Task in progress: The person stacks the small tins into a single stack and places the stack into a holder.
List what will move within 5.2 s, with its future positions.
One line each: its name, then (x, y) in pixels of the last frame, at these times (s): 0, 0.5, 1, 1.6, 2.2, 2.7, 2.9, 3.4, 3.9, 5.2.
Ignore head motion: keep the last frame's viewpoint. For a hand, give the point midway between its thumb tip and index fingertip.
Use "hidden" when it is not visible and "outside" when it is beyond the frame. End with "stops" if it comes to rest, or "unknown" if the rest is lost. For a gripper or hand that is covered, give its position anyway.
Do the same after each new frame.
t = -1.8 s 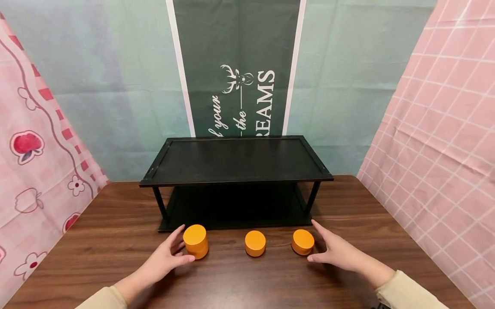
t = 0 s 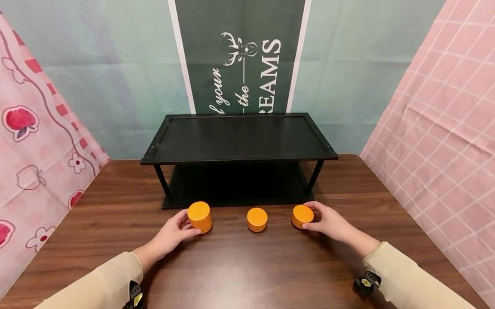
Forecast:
small round orange tin: (302, 216) (304, 213) (306, 207) (311, 200) (310, 198) (302, 195) (297, 195) (288, 193) (277, 193) (246, 196)
right hand: (309, 218) (311, 214) (314, 208) (318, 202) (317, 199) (309, 196) (305, 196) (294, 194) (282, 193) (250, 197)

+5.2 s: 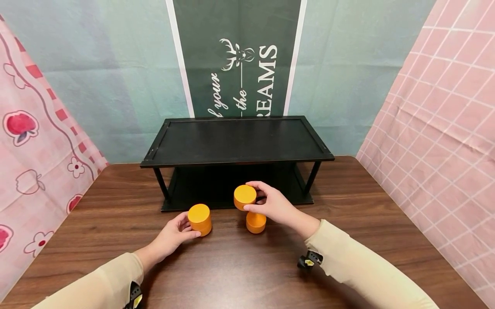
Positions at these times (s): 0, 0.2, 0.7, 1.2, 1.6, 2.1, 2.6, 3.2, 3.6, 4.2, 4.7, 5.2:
small round orange tin: (245, 197) (241, 198) (225, 200) (210, 200) (200, 204) stops
right hand: (249, 198) (244, 198) (229, 201) (214, 201) (203, 204) (201, 207) (203, 208) (228, 209) (254, 211) (266, 220) (260, 223) (263, 216)

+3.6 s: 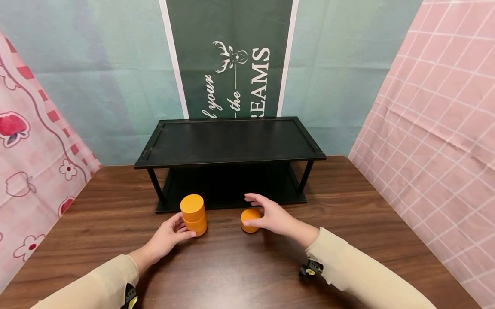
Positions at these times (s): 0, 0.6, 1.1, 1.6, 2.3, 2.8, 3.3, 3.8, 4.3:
small round orange tin: (250, 221) (250, 221) (250, 219) (252, 213) (254, 200) (255, 193) (253, 185) (244, 186) (233, 186)
right hand: (249, 210) (260, 219) (255, 222) (257, 215) (260, 201) (261, 194) (259, 186) (250, 187) (238, 188)

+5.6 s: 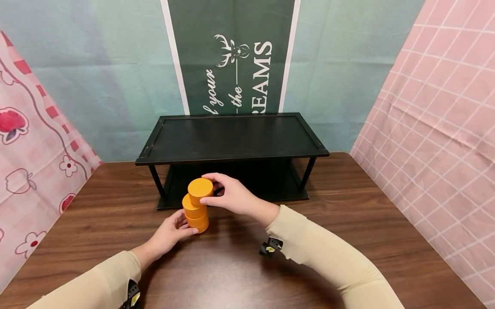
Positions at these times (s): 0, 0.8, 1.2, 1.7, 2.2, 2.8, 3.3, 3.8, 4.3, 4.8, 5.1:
double-height pair of orange tins: (197, 221) (197, 221) (197, 221) (201, 221) (211, 221) (224, 218) (234, 216) (243, 214) (246, 207) (248, 189) (249, 176)
small round orange tin: (193, 208) (193, 208) (195, 208) (199, 209) (210, 207) (224, 206) (236, 203) (245, 201) (248, 193) (252, 171) (254, 158)
small round orange tin: (200, 191) (192, 193) (193, 193) (198, 195) (209, 192) (223, 190) (235, 187) (244, 185) (247, 174) (251, 151) (254, 136)
left hand: (199, 222) (199, 222) (199, 221) (203, 223) (213, 220) (226, 217) (238, 214) (246, 213) (248, 206) (251, 190) (254, 177)
right hand: (204, 191) (197, 192) (206, 212) (206, 223) (216, 221) (229, 218) (241, 216) (249, 215) (251, 206) (254, 191) (255, 180)

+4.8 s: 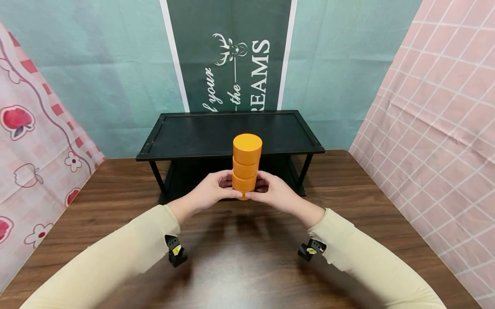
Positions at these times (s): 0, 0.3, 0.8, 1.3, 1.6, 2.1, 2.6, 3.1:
double-height pair of orange tins: (244, 185) (245, 173) (244, 152) (243, 141) (243, 137) stops
small round orange tin: (246, 168) (247, 155) (246, 131) (244, 119) (244, 116) stops
small round orange tin: (247, 149) (250, 134) (247, 108) (246, 97) (245, 95) stops
left hand: (247, 186) (249, 174) (247, 153) (246, 141) (246, 138) (245, 136) stops
right hand: (250, 187) (251, 176) (251, 154) (250, 142) (250, 138) stops

